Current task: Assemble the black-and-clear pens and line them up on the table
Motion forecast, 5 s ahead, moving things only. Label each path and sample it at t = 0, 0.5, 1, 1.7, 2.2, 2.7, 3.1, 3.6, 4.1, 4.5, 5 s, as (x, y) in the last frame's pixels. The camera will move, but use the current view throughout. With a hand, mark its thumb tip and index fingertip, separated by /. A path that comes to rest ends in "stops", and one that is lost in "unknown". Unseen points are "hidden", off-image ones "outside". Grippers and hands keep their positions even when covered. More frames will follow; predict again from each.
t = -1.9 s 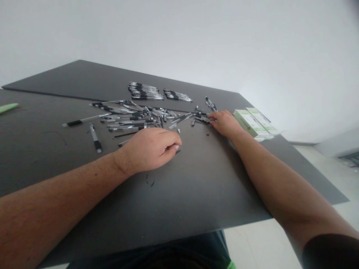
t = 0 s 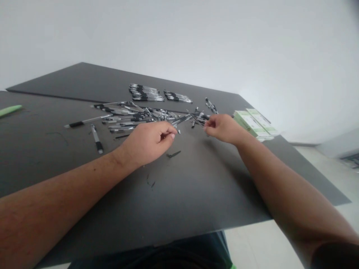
clear pen with black grip: (205, 120) (191, 130) (190, 125) (188, 126) (188, 126) (187, 126) (182, 136) (182, 135) (188, 127) (186, 128) (185, 130)
thin black ink refill: hidden (180, 134) (167, 119) (157, 109) (158, 109) (166, 115) (173, 132) hidden hidden hidden hidden
left hand: (173, 136)/(176, 135) (178, 126)/(175, 128) (165, 108)/(160, 114) (150, 99)/(148, 103) (151, 97)/(148, 103) (161, 110)/(160, 113) (177, 138)/(178, 132) (173, 134)/(172, 133) (161, 135)/(166, 137) (161, 139)/(163, 142) (162, 142)/(161, 144)
right hand: (207, 130)/(207, 131) (190, 146)/(193, 146) (188, 132)/(192, 134) (192, 130)/(190, 135) (192, 130)/(191, 136) (191, 131)/(192, 136) (185, 140)/(187, 141) (184, 140)/(186, 141) (189, 132)/(190, 134) (188, 134)/(190, 136) (188, 135)/(188, 136)

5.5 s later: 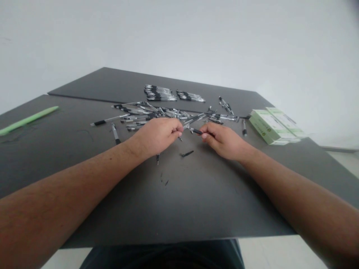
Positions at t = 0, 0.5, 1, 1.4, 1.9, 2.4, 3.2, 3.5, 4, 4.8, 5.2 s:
clear pen with black grip: (197, 132) (197, 131) (196, 134) (193, 137) stops
left hand: (178, 133)/(180, 133) (182, 129)/(183, 129) (182, 133)/(184, 132) (182, 137)/(185, 137) stops

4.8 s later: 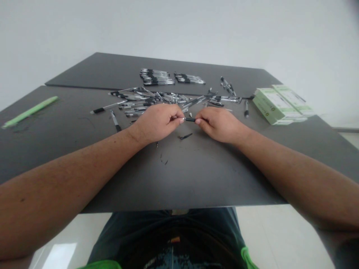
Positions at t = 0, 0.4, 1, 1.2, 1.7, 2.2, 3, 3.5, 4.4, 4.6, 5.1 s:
clear pen with black grip: (191, 120) (191, 120) (191, 119) (191, 120) (191, 119) (190, 119) (201, 102) (199, 114) (217, 124) stops
pen cap with black clip: (185, 137) (185, 137) (185, 137) (185, 137) (185, 137) (185, 137) (185, 137) (185, 137) (183, 139) (188, 131) (193, 123)
left hand: (181, 120)/(181, 121) (181, 120)/(181, 121) (181, 120)/(180, 121) (181, 120)/(180, 121) (181, 120)/(180, 122) (181, 119)/(180, 121) (184, 123)/(188, 118) (179, 119)/(179, 122) (177, 107)/(182, 110) (179, 105)/(180, 112) (187, 119)/(191, 111)
right hand: (197, 122)/(196, 124) (196, 122)/(196, 125) (196, 123)/(196, 123) (197, 124)/(196, 123) (196, 123)/(195, 124) (196, 123)/(196, 124) (204, 108)/(205, 109) (205, 117)/(204, 119) (183, 140)/(179, 142) (187, 133)/(184, 134) (192, 120)/(197, 120)

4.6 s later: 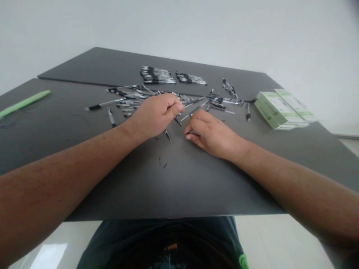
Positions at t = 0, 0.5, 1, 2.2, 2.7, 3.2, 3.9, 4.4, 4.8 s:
clear pen with black grip: (220, 127) (220, 127) (220, 127) (220, 127) (220, 127) (220, 127) (203, 126) (200, 120) (197, 116)
pen cap with black clip: (190, 133) (195, 125) (193, 124) (193, 124) (192, 119) (190, 117) (186, 114) (184, 118) (178, 105)
left hand: (181, 105)/(181, 112) (189, 121)/(193, 113) (192, 128)/(193, 121) (191, 130)/(189, 123) (192, 127)/(188, 121) (190, 126)/(191, 114) (185, 121)/(187, 111) (184, 116)/(182, 108) (173, 99)/(170, 98)
right hand: (188, 135)/(185, 136) (194, 122)/(199, 121) (188, 127)/(202, 120) (192, 122)/(195, 121) (194, 123)/(192, 121) (199, 119)/(192, 118) (216, 126)/(214, 123) (213, 124)/(213, 126) (209, 123)/(208, 122)

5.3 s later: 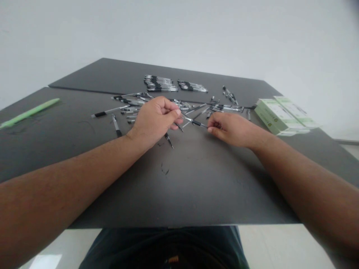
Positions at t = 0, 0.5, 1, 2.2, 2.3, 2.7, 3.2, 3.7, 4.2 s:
clear pen with black grip: (197, 123) (196, 121) (195, 119) (204, 100) (203, 94) (193, 93) (191, 91) hidden hidden
left hand: (180, 112)/(177, 111) (183, 116)/(180, 115) (183, 116)/(180, 114) (184, 123)/(186, 125) (184, 124)/(187, 126) (185, 125)/(189, 128) stops
right hand: (209, 129)/(209, 130) (209, 128)/(207, 128) (209, 124)/(200, 125) (216, 104)/(212, 103) (214, 99)/(211, 98) (202, 93)/(201, 94) (200, 93)/(200, 92) (233, 103)/(230, 103) (232, 110)/(228, 108)

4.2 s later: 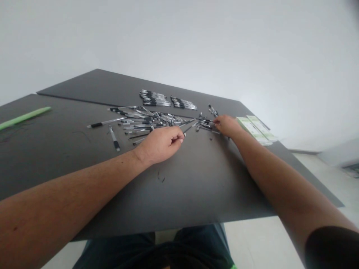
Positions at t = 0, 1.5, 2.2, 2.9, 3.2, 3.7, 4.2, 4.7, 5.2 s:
clear pen barrel with black grip: (211, 123) (199, 125) (207, 117) (198, 117) hidden hidden hidden hidden hidden
clear pen barrel with black grip: hidden hidden hidden hidden (205, 128) (204, 127) (205, 119) (191, 144) (193, 139)
thin black ink refill: hidden hidden hidden hidden hidden hidden hidden (176, 140) (180, 133)
left hand: (178, 140)/(181, 141) (174, 133)/(177, 134) (173, 131)/(175, 132) (172, 132)/(175, 133) (173, 133)/(176, 133) (173, 133)/(176, 134) (176, 133)/(179, 129) (184, 143)/(186, 141) (177, 131)/(175, 133)
right hand: (217, 125)/(213, 123) (202, 133)/(199, 134) (208, 125)/(207, 125) (201, 124)/(200, 123) (209, 128)/(209, 129) (208, 129)/(208, 130) (205, 126)/(206, 129) (195, 145)/(192, 145) (194, 145)/(195, 140)

